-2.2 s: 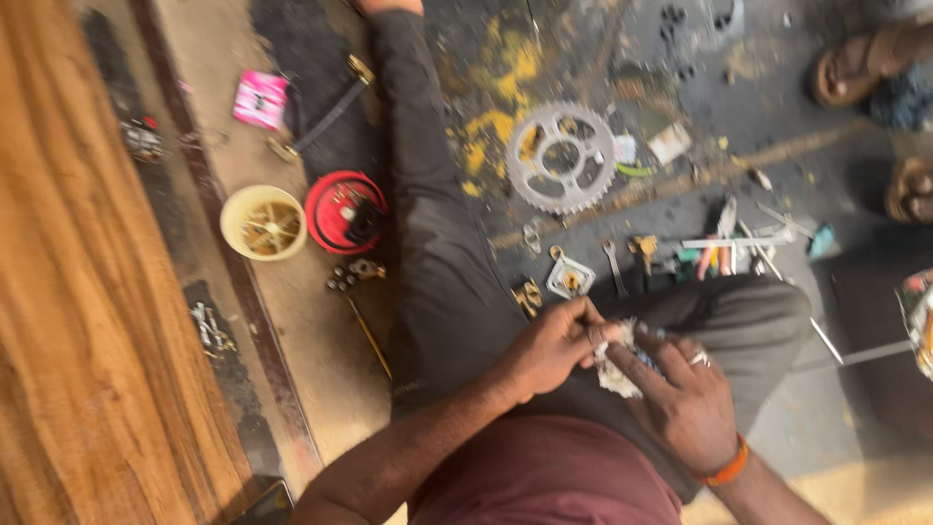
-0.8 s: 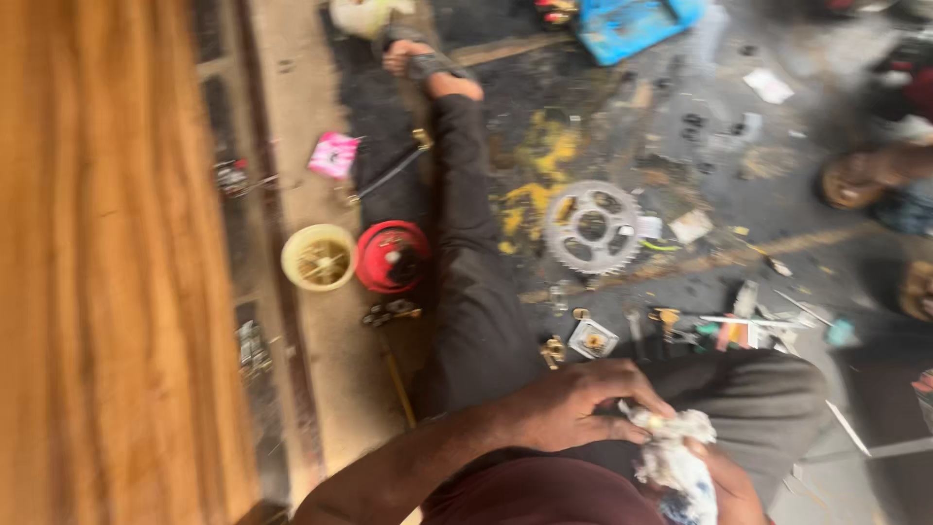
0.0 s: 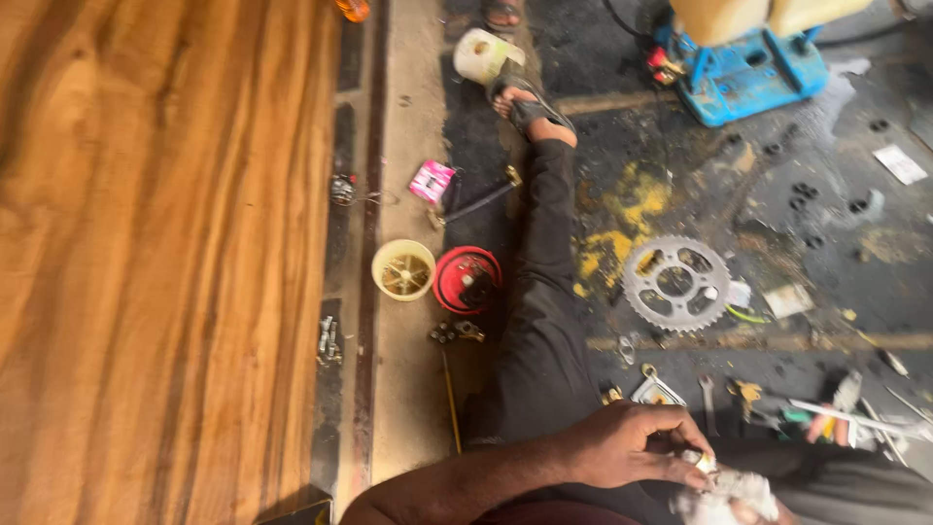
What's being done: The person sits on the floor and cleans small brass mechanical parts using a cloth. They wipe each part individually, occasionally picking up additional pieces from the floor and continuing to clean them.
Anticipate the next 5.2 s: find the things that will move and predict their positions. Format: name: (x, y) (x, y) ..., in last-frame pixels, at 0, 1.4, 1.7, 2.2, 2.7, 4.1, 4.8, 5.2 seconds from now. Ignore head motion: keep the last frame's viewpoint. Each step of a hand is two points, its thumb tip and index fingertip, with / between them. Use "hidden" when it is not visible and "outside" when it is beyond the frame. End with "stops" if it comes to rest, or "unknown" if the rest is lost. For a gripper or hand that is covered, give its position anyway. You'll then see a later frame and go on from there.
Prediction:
white and blue cleaning rag: (726, 499) (679, 421) (679, 416) (685, 403) (658, 389) (749, 440) outside (667, 426)
small brass ring: (700, 461) hidden hidden hidden hidden (659, 376) (669, 391) (673, 401)
left hand: (696, 484)/(696, 458) (648, 405)/(673, 377) (648, 412)/(671, 379) (648, 393)/(661, 373) (629, 384)/(645, 362) (647, 369)/(663, 372) (660, 380)/(682, 371) (664, 405)/(681, 388)
right hand: (724, 469)/(704, 445) (675, 410)/(667, 395) (672, 397)/(674, 385) (686, 381)/(672, 377) (653, 405)/(655, 366) (783, 410)/(740, 411) (759, 479)/(749, 484) (672, 395)/(678, 384)

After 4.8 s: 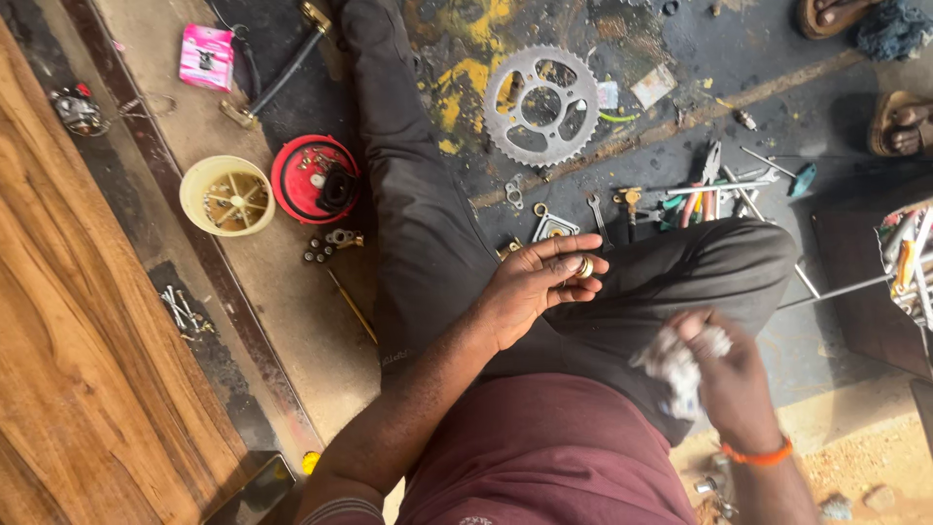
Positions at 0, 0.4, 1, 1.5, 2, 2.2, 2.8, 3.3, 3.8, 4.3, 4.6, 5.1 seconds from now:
white and blue cleaning rag: (679, 365) (589, 303) (605, 320) (654, 326) (650, 336) (640, 335) (635, 342) (645, 344) (702, 319) (705, 322) (738, 329) (704, 302)
small brass ring: (585, 267) (590, 278) (599, 296) (607, 312) (607, 314) (604, 313) (593, 321) (609, 324) (596, 307) (573, 280) stops
left hand: (574, 259)/(595, 241) (583, 280)/(597, 256) (595, 297)/(608, 255) (603, 308)/(608, 241) (606, 308)/(614, 235) (603, 305)/(616, 234) (596, 314)/(613, 262) (600, 315)/(622, 273) (592, 303)/(614, 299) (556, 252)/(594, 265) (565, 265)/(596, 259) (569, 257)/(598, 249)
right hand: (678, 322)/(670, 325) (588, 271)/(592, 258) (587, 308)/(592, 288) (656, 272)/(643, 289) (617, 333)/(614, 294) (622, 330)/(614, 298) (609, 336)/(607, 310) (643, 312)/(636, 312) (665, 346)/(704, 305) (674, 328)/(735, 292) (691, 329)/(754, 287) (677, 293)/(739, 257)

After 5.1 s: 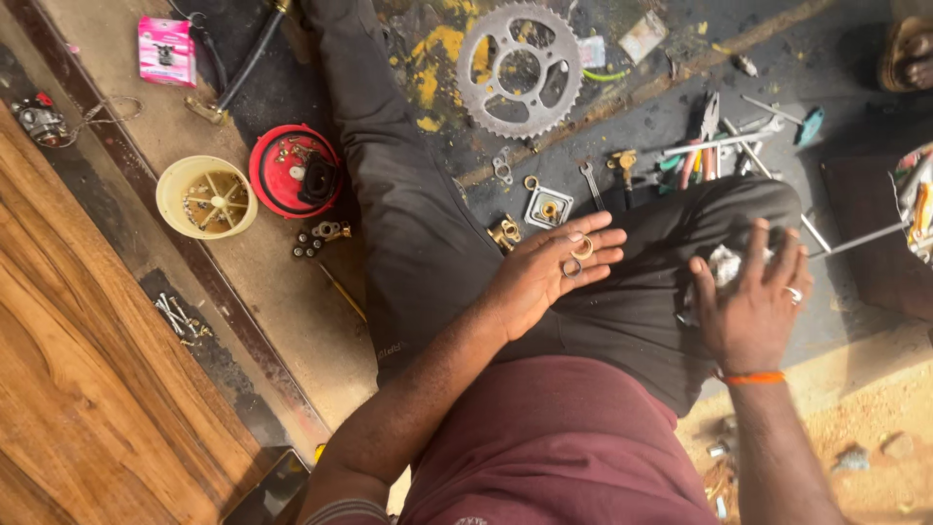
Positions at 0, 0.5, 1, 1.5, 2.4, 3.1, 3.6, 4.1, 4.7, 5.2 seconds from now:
small brass ring: (582, 246) (585, 241) (581, 244) (587, 243) (586, 236) (431, 214) (280, 296) (274, 316) (265, 345) (265, 345)
small brass ring: (531, 182) (531, 182) (531, 182) (531, 182) (531, 182) (531, 182) (531, 182) (531, 182) (526, 158) (546, 177)
thin black rubber O-ring: (570, 267) (576, 264) (600, 241) hidden hidden hidden hidden hidden hidden hidden
left hand: (576, 231)/(608, 219) (571, 223)/(608, 210) (577, 236)/(598, 205) (582, 239)/(598, 196) (577, 249)/(586, 228) (428, 224)/(432, 215) (288, 288)/(287, 288) (262, 306)/(246, 318) (444, 189)/(366, 176) (499, 198)/(474, 177)
right hand: (697, 260)/(767, 218) (593, 277)/(610, 258) (605, 250)/(616, 237) (602, 247)/(616, 227) (597, 254)/(603, 234) (650, 243)/(643, 220) unknown

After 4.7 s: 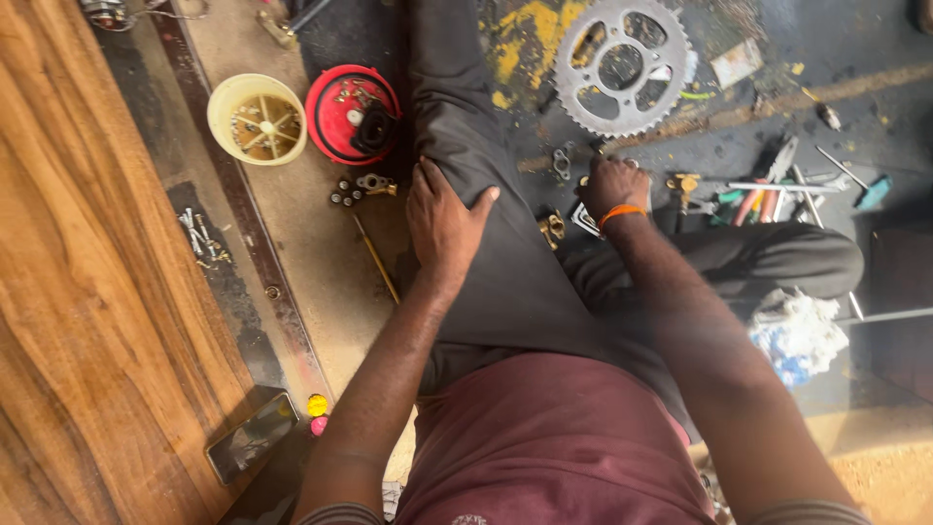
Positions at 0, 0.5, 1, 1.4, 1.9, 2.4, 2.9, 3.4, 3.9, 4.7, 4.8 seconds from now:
white and blue cleaning rag: (796, 335) (796, 335) (796, 335) (842, 376) (723, 329) (713, 352) (799, 342) (729, 308) (722, 303) (702, 337) (701, 334)
small brass ring: (585, 182) (617, 212) (690, 278) (743, 315) (738, 313) (732, 311) (726, 310) (728, 310) (712, 314) (739, 344) (742, 348)
left hand: (496, 193)/(420, 160) (557, 219)/(535, 190) (640, 259)/(651, 270) (669, 282)/(682, 303) (676, 333)/(687, 343) (662, 326)/(681, 323) (670, 296)/(667, 294) (674, 307)/(684, 282) (669, 302)/(669, 283) (665, 329)/(672, 310) (686, 345)/(691, 322)
right hand: (580, 189)/(599, 170) (571, 212)/(583, 174) (730, 323)/(806, 280) (797, 376)/(822, 336) (725, 316)/(732, 304) (700, 369)/(703, 331) (817, 321)/(780, 296) (784, 292)/(728, 265) (755, 276)/(706, 253) (689, 327)/(678, 299) (690, 330)/(680, 302)

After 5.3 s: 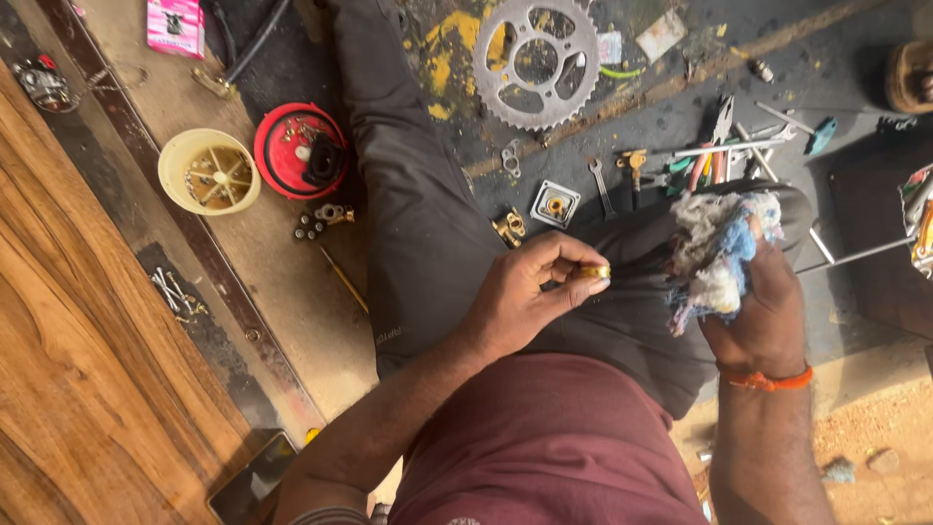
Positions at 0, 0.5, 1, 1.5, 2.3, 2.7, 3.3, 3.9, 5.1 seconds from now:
white and blue cleaning rag: (719, 257) (628, 281) (633, 290) (676, 267) (683, 275) (601, 294) (627, 322) (630, 311) (645, 379)
small brass ring: (595, 271) (596, 267) (596, 264) (597, 260) hidden hidden (602, 278) (594, 286) (623, 337)
left hand: (599, 284)/(601, 264) (587, 292)/(593, 270) (596, 294)/(603, 273) (582, 255)/(593, 271) (573, 245)/(563, 251) (589, 264)/(585, 279) (594, 318)/(601, 261) (585, 301)/(598, 274) (593, 345)/(626, 306)
right hand: (761, 237)/(722, 215) (611, 291)/(607, 263) (625, 290)/(620, 272) (719, 248)/(659, 226) (721, 242)/(691, 230) (610, 323)/(591, 287) (625, 317)/(598, 302) (610, 317)/(638, 281) (637, 342)/(607, 333)

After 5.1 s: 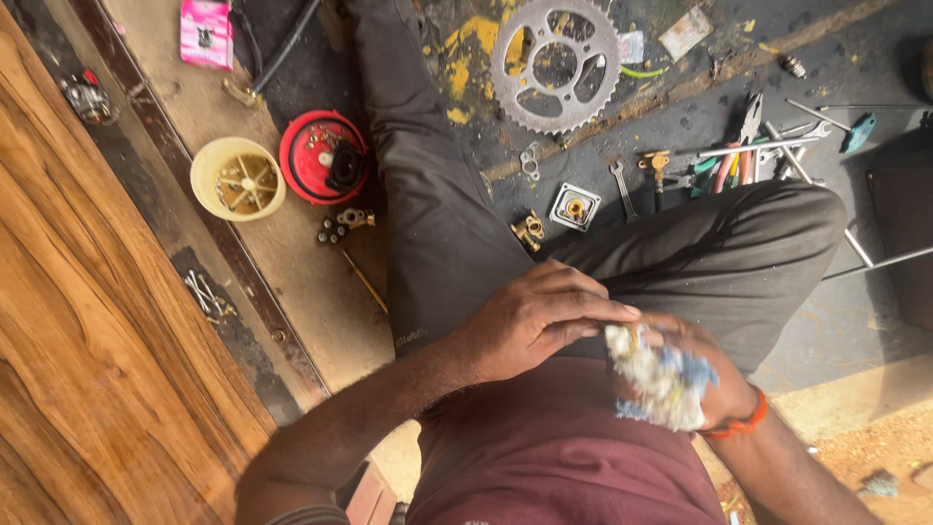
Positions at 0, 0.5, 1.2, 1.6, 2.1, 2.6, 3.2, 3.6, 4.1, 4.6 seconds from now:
white and blue cleaning rag: (659, 378) (629, 358) (624, 351) (658, 368) (676, 334) (605, 295) (647, 241) (604, 295) (599, 263) (646, 263)
small brass ring: (630, 334) (611, 304) (605, 301) (605, 320) (591, 265) (593, 276) (595, 287) (568, 298) hidden hidden
left hand: (600, 343)/(631, 303) (599, 321)/(611, 289) (597, 316)/(610, 290) (601, 338)/(621, 301) (568, 275)/(597, 256) (609, 307)/(620, 280) (594, 275)/(631, 265) (581, 243)/(602, 233) (551, 222)/(577, 202) (614, 271)/(606, 249)
right hand: (650, 340)/(620, 331) (623, 345)/(615, 306) (621, 344)/(613, 306) (655, 320)/(605, 316) (697, 281)/(661, 282) (599, 319)/(611, 281) (641, 245)/(648, 245) (608, 301)/(601, 276) (597, 299)/(608, 254) (656, 237)/(657, 227)

